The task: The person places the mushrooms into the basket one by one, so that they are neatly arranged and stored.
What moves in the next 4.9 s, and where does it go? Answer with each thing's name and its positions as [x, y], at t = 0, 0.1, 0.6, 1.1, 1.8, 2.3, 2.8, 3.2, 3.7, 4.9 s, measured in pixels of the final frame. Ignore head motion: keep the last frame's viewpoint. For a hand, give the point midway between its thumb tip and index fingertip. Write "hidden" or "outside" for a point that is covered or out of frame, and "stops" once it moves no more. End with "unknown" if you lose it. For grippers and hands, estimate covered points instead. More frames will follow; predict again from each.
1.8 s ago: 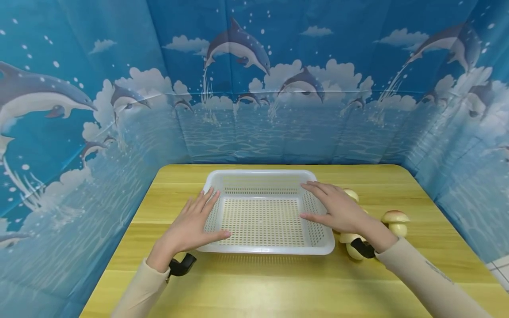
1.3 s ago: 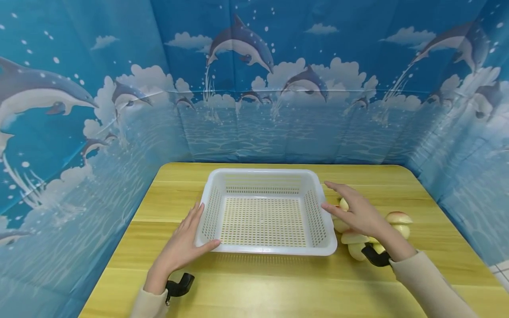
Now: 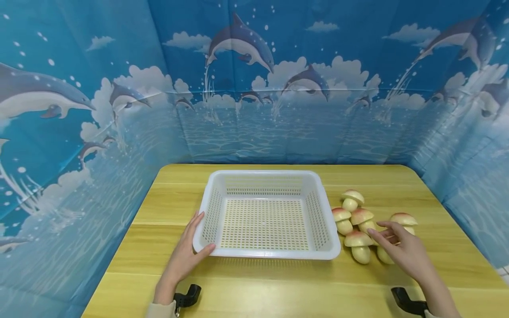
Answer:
toy mushroom with red-tinged cap: [359, 246] [359, 246] [359, 246] [359, 246] [359, 246] [355, 244] [355, 244] [356, 244] [360, 242] [315, 182]
right hand: [380, 227] [381, 231] [379, 238] [373, 243] [368, 249] [365, 254] [367, 255] [368, 255] [370, 254] [325, 194]

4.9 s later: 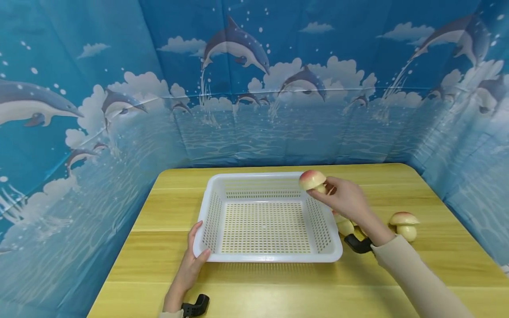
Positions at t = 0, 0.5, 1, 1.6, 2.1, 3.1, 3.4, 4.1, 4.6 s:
toy mushroom with red-tinged cap: [314, 183] [276, 173] [256, 178] [241, 184] [237, 188] [235, 202] stops
right hand: [324, 195] [288, 184] [266, 186] [249, 192] [245, 195] [246, 207] stops

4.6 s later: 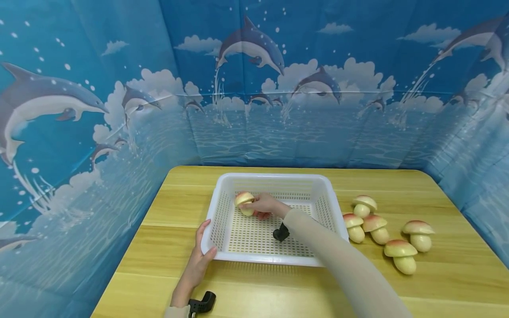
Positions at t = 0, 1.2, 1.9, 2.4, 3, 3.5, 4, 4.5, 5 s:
right hand: [254, 209] [260, 214] [268, 202] [292, 186] [341, 181] [367, 191] [371, 203] [369, 215] [367, 223]

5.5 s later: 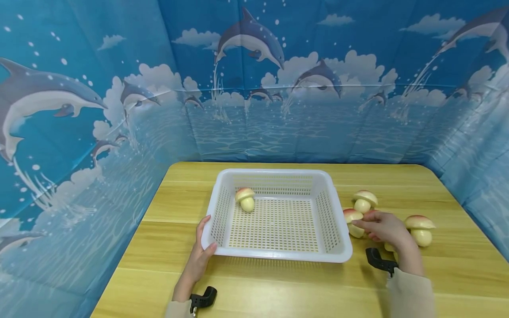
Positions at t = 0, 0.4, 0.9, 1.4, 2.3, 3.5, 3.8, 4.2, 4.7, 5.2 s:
toy mushroom with red-tinged cap: [354, 223] [354, 223] [353, 221] [352, 220] [351, 219] [355, 208] [355, 201] [355, 192] [348, 178] [332, 172]
right hand: [365, 223] [364, 230] [363, 228] [360, 229] [360, 228] [363, 219] [362, 212] [362, 199] [356, 185] [338, 180]

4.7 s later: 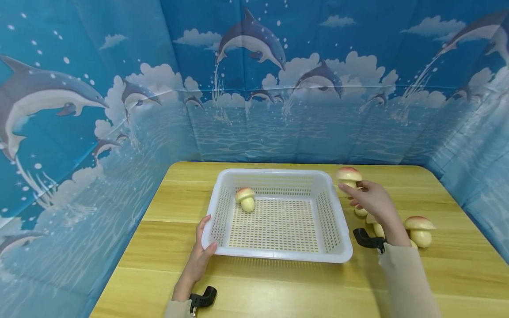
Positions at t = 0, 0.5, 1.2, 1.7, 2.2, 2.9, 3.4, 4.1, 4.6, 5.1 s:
toy mushroom with red-tinged cap: [348, 179] [332, 173] [309, 170] [293, 173] [280, 176] [273, 183] [270, 188] [269, 192] [267, 195] [267, 197]
right hand: [356, 186] [338, 181] [315, 178] [301, 181] [289, 184] [281, 191] [279, 196] [278, 201] stops

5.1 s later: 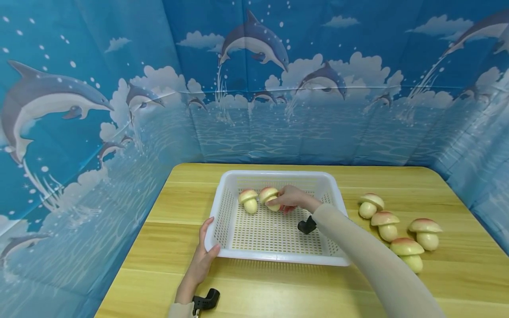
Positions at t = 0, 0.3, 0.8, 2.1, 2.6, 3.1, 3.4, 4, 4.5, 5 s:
right hand: [280, 206] [280, 207] [281, 208] [283, 208] [284, 209] [286, 209] [287, 210] [291, 207] [292, 198] [304, 180]

